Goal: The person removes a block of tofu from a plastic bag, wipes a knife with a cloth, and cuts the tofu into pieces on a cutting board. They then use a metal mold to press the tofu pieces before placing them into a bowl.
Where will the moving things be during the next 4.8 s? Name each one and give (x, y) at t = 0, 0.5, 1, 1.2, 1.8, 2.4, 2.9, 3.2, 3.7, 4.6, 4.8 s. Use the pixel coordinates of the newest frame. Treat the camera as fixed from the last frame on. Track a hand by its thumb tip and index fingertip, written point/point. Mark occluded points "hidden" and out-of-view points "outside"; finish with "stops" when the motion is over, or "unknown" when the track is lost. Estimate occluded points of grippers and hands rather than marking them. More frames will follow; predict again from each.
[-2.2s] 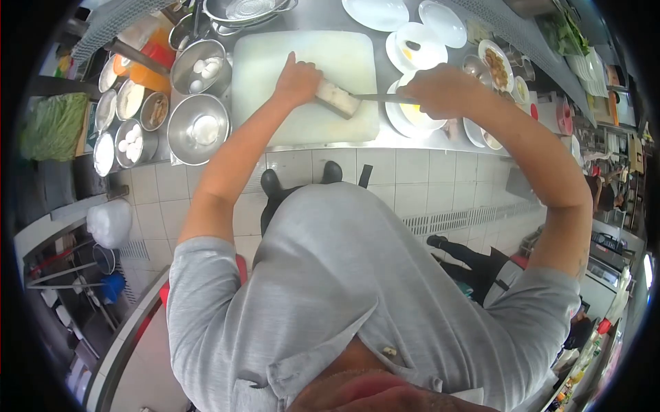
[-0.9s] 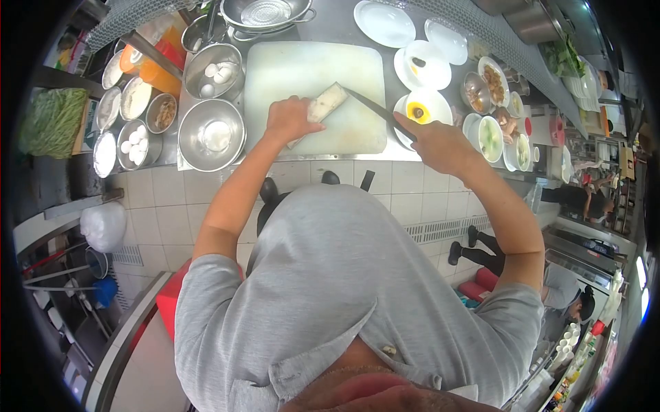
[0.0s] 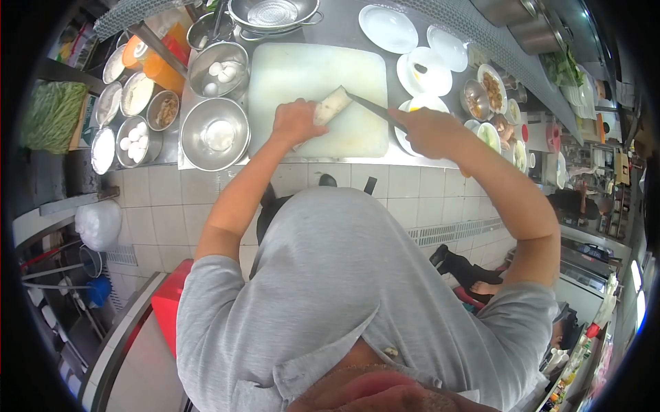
knife with orange handle: (387, 114) (372, 93) (376, 93) (393, 97) (359, 116) (353, 112) (355, 106) (372, 122) (380, 133) (422, 135) (427, 138)
white tofu block: (328, 108) (329, 105) (325, 100) (317, 106) (328, 104) (328, 105) (333, 109) (334, 107) (332, 108) (333, 107) (340, 114)
left hand: (324, 131)/(309, 111) (325, 129)/(311, 113) (325, 121)/(307, 106) (320, 114)/(294, 99) (299, 84)/(301, 80) (300, 85)/(302, 81) (303, 87)/(309, 85) (302, 84)/(308, 83) (304, 84)/(310, 82) (295, 94)/(290, 80) (313, 104)/(322, 87)
right hand: (421, 133)/(397, 109) (411, 102)/(395, 96) (421, 108)/(403, 96) (421, 127)/(405, 90) (388, 153)/(373, 118) (389, 148)/(369, 114) (392, 127)/(370, 106) (404, 147)/(390, 122) (407, 158)/(391, 131) (458, 158)/(439, 135) (451, 169)/(438, 133)

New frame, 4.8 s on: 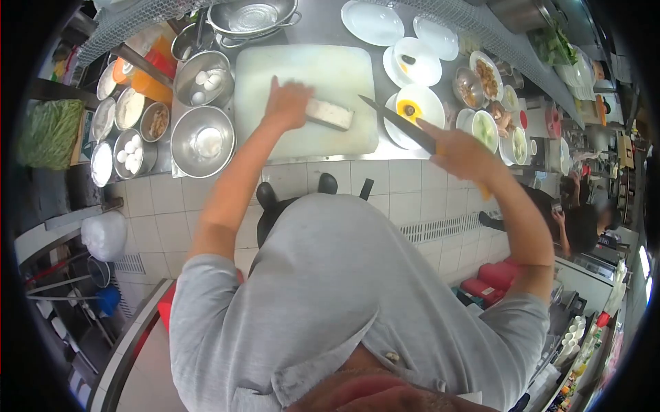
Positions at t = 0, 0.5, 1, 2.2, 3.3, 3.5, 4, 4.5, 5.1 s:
knife with orange handle: (410, 129) (389, 132) (383, 130) (383, 96) (338, 65) stops
rectangular metal mold: (317, 116) (313, 119) (312, 122) (326, 112) (306, 97) (308, 108) (304, 99) (304, 97) (306, 94)
left hand: (296, 104)/(303, 87) (311, 136)/(302, 115) (313, 137)/(300, 116) (322, 130)/(313, 107) (290, 115)/(273, 87) (286, 127)/(269, 93) (281, 127)/(261, 95) (290, 118)/(274, 81) (286, 136)/(270, 100)
right hand: (438, 159)/(422, 123) (413, 166)/(401, 130) (409, 160)/(393, 126) (401, 128)/(397, 100) (363, 74)/(347, 84) (370, 75)/(350, 81) (360, 109)/(350, 105) (358, 73)/(353, 70) (352, 113)/(345, 107)

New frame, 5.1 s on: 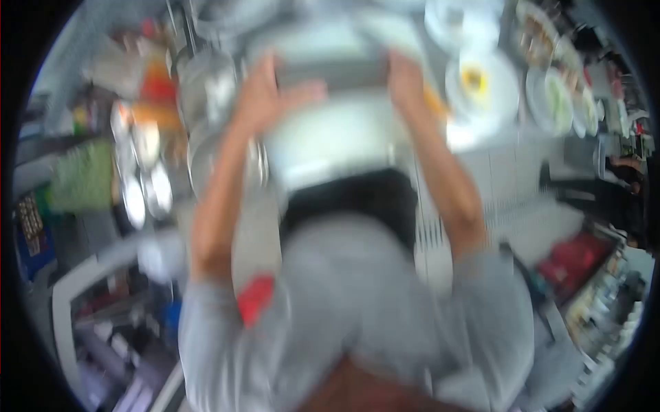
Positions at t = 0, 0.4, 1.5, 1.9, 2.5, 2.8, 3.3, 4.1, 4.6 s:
knife with orange handle: (431, 100) (431, 100) (431, 100) (431, 100) (431, 100) (431, 100) (431, 100) (419, 59) (435, 106)
rectangular metal mold: (332, 74) (330, 82) (339, 82) (344, 79) (354, 74) (358, 72) (307, 43) (295, 37) (295, 37)
left hand: (315, 138)/(280, 93) (315, 102)/(281, 62) (323, 110)/(299, 80) (330, 108)/(303, 77) (340, 106)/(314, 76) (342, 100)/(315, 70) (266, 42)/(271, 52) (350, 113)/(338, 72) (346, 124)/(341, 91)
right hand: (404, 89)/(393, 83) (389, 47)/(381, 49) (386, 29)/(383, 42) (389, 31)/(390, 46) (395, 25)/(400, 40) (396, 21)/(401, 33) outside/(378, 15) (440, 106)/(440, 81) (437, 141)/(442, 136)

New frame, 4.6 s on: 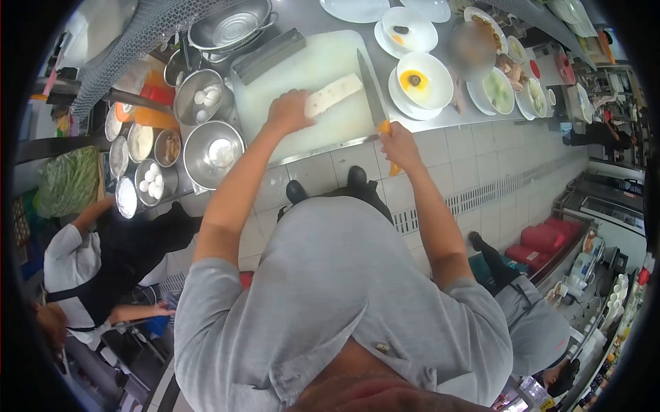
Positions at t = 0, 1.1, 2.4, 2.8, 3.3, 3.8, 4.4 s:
knife with orange handle: (375, 105) (345, 117) (340, 115) (340, 115) (340, 115) (341, 117) (328, 125)
white tofu block: (330, 96) (326, 100) (326, 100) (326, 100) (326, 100) (327, 100) (347, 85)
left hand: (310, 123)/(306, 98) (316, 75)/(313, 86) (314, 76)/(317, 87) (316, 75)/(318, 87) (316, 79)/(316, 88) (301, 96)/(299, 100) (295, 85)/(299, 96)
right hand: (381, 132)/(386, 128) (367, 157)/(361, 125) (364, 154)/(356, 122) unknown

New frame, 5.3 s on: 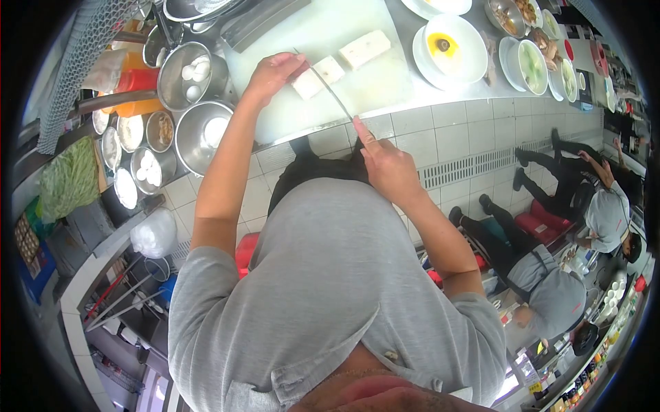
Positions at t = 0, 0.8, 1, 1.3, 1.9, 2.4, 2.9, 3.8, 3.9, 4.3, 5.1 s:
knife with orange handle: (338, 100) (338, 100) (338, 102) (339, 105) (333, 106) (331, 111) (330, 111) (331, 111) (336, 118) (333, 115) (359, 95)
left hand: (302, 55)/(308, 63) (303, 56)/(307, 65) (301, 58)/(304, 66) (300, 80)/(298, 76) (289, 61)/(293, 69) (291, 68)/(294, 76) (292, 69)/(295, 76) (297, 88)/(292, 82) (296, 89)/(292, 82) (292, 79)/(287, 79) (308, 49)/(305, 60)
right hand: (367, 156)/(358, 120) (367, 156)/(358, 121) (367, 155)/(357, 121) (365, 151)/(353, 121) (367, 161)/(357, 126) (365, 165)/(353, 132) (362, 166)/(352, 132) (363, 158)/(350, 126) (362, 157)/(353, 123) (364, 158)/(351, 126) (388, 148)/(379, 113)

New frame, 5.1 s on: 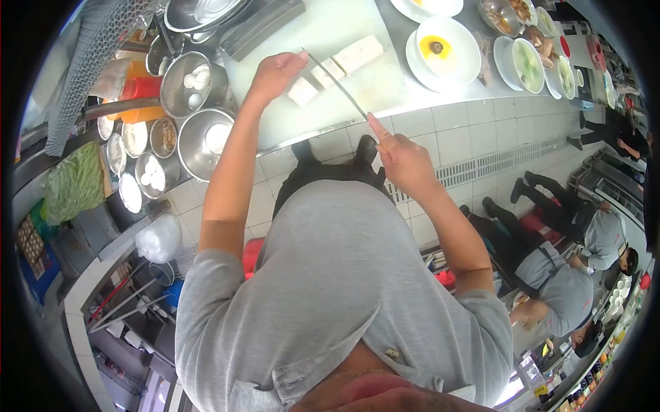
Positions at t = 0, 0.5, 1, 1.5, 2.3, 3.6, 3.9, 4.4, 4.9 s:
knife with orange handle: (351, 99) (351, 96) (351, 96) (351, 96) (355, 92) (318, 36) stops
cut tofu pieces: (318, 81) (318, 81) (318, 81) (318, 81) (314, 82) (306, 88) (306, 86) (310, 40) hidden
left hand: (302, 56)/(300, 67) (311, 56)/(311, 63) (311, 57)/(311, 65) (315, 64)/(310, 69) (291, 85)/(283, 75) (306, 110)/(287, 90) (307, 105)/(291, 85) (301, 56)/(293, 32) outside
right hand: (381, 150)/(371, 116) (387, 145)/(373, 112) (386, 144)/(372, 111) (388, 145)/(371, 111) (390, 130)/(383, 102) (338, 77)/(315, 66) (332, 81)/(308, 74) (332, 33)/(313, 28) outside

